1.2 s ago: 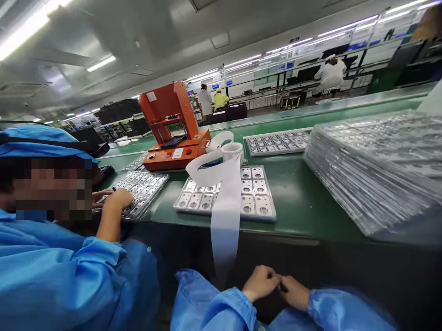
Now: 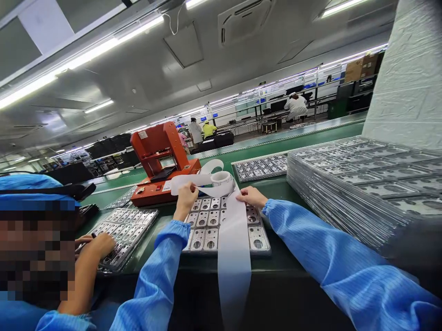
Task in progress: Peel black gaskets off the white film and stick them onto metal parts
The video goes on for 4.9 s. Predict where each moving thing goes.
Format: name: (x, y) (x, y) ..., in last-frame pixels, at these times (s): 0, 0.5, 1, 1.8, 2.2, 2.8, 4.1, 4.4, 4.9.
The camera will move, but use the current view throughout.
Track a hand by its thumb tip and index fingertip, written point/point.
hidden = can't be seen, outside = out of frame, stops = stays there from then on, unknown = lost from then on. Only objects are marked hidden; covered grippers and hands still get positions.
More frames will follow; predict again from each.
white film roll strip with black gaskets: (233, 230) (238, 227) (235, 228) (233, 230) (247, 224) (249, 222) (248, 224) (247, 222) (250, 221)
curled white backing film: (191, 180) (197, 175) (201, 175) stops
black gasket: hidden hidden hidden (229, 200) (235, 197) (243, 195) stops
left hand: (200, 187)/(197, 185) (208, 176)/(204, 171) (226, 179)/(225, 175) (221, 194)/(220, 195) (232, 192)/(236, 196) (235, 189)/(237, 189) (242, 200)/(242, 192) stops
right hand: (234, 197)/(236, 199) (232, 205)/(234, 208) (231, 206)/(233, 209) (230, 211)/(232, 213) (242, 201)/(243, 203) (248, 188)/(249, 194) (246, 190)/(247, 194) (246, 189)/(248, 192) (248, 193)/(248, 193)

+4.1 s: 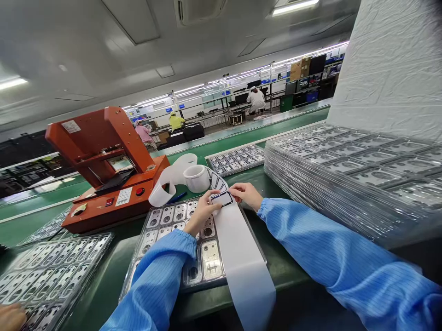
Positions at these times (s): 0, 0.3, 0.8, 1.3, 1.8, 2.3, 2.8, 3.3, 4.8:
white film roll strip with black gaskets: (231, 226) (230, 225) (232, 223) (231, 223) (233, 223) (233, 226) (227, 234) (227, 233) (227, 238)
black gasket: (222, 200) (221, 199) (221, 199) (221, 200) (220, 201) (219, 202) (219, 208) (218, 214) (216, 218)
left hand: (224, 203)/(222, 193) (225, 204)/(219, 194) (223, 204)/(220, 194) (226, 206)/(220, 193) (227, 205)/(215, 188) (220, 209)/(219, 196) (197, 193)/(200, 201) (203, 193)/(203, 201) (212, 211)/(206, 214)
right hand: (226, 189)/(227, 193) (226, 188)/(229, 191) (229, 193)/(229, 193) (229, 195)/(227, 195) (227, 199)/(224, 201) (228, 200)/(224, 201) (225, 229)/(219, 233) (227, 200)/(228, 203) (225, 208)/(225, 209)

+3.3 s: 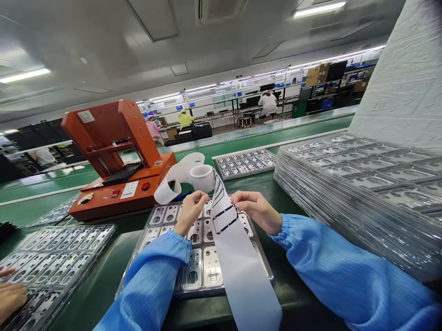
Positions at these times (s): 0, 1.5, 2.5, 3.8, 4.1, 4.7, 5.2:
black gasket: (225, 219) (223, 223) (223, 222) (216, 188) (218, 193) (222, 193) (223, 194)
left hand: (209, 195)/(209, 203) (219, 215)/(211, 218) (219, 216)/(213, 220) (207, 193)/(207, 196) (214, 195)/(210, 199) (218, 196)/(214, 200) (219, 197)/(215, 201)
right hand: (236, 205)/(236, 208) (232, 213)/(232, 214) (233, 214)/(231, 214) (240, 191)/(240, 187) (230, 197)/(232, 200) stops

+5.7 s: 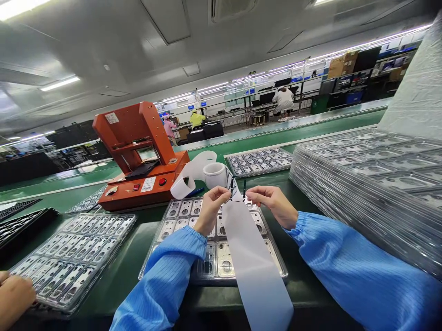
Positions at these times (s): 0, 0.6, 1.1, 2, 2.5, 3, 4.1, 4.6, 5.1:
black gasket: (238, 190) (239, 190) (238, 192) (250, 180) (249, 181) (248, 182) hidden hidden hidden
left hand: (233, 193)/(229, 197) (234, 193)/(230, 197) (234, 194)/(231, 198) (226, 187)/(223, 191) (90, 190)/(90, 191) (332, 296)/outside (81, 241)/(72, 241) (78, 243)/(68, 244) (93, 200)/(96, 200)
right hand: (246, 194)/(245, 197) (246, 195)/(246, 197) (245, 196)/(247, 199) (257, 193)/(258, 184) unknown

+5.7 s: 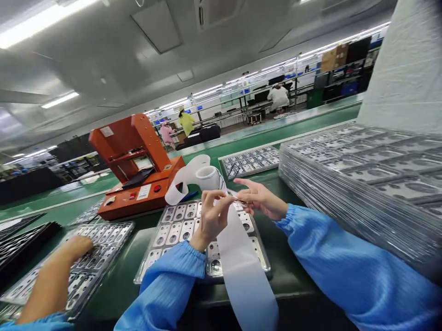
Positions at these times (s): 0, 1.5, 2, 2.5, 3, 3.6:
black gasket: (231, 170) (241, 167) (236, 173) (232, 189) (231, 184) (232, 172)
metal plate with holes: (227, 197) (214, 200) (216, 210) (223, 213) (223, 210) (224, 206)
left hand: (227, 201)/(234, 199) (217, 192)/(223, 200) (211, 184)/(227, 201) (223, 202)/(232, 201) (223, 203)/(229, 211) (229, 210)/(233, 206)
right hand: (235, 196)/(232, 182) (237, 195)/(241, 176) (241, 177)/(243, 176) (235, 192)/(240, 192) (232, 195)/(233, 192) (229, 198)/(234, 180)

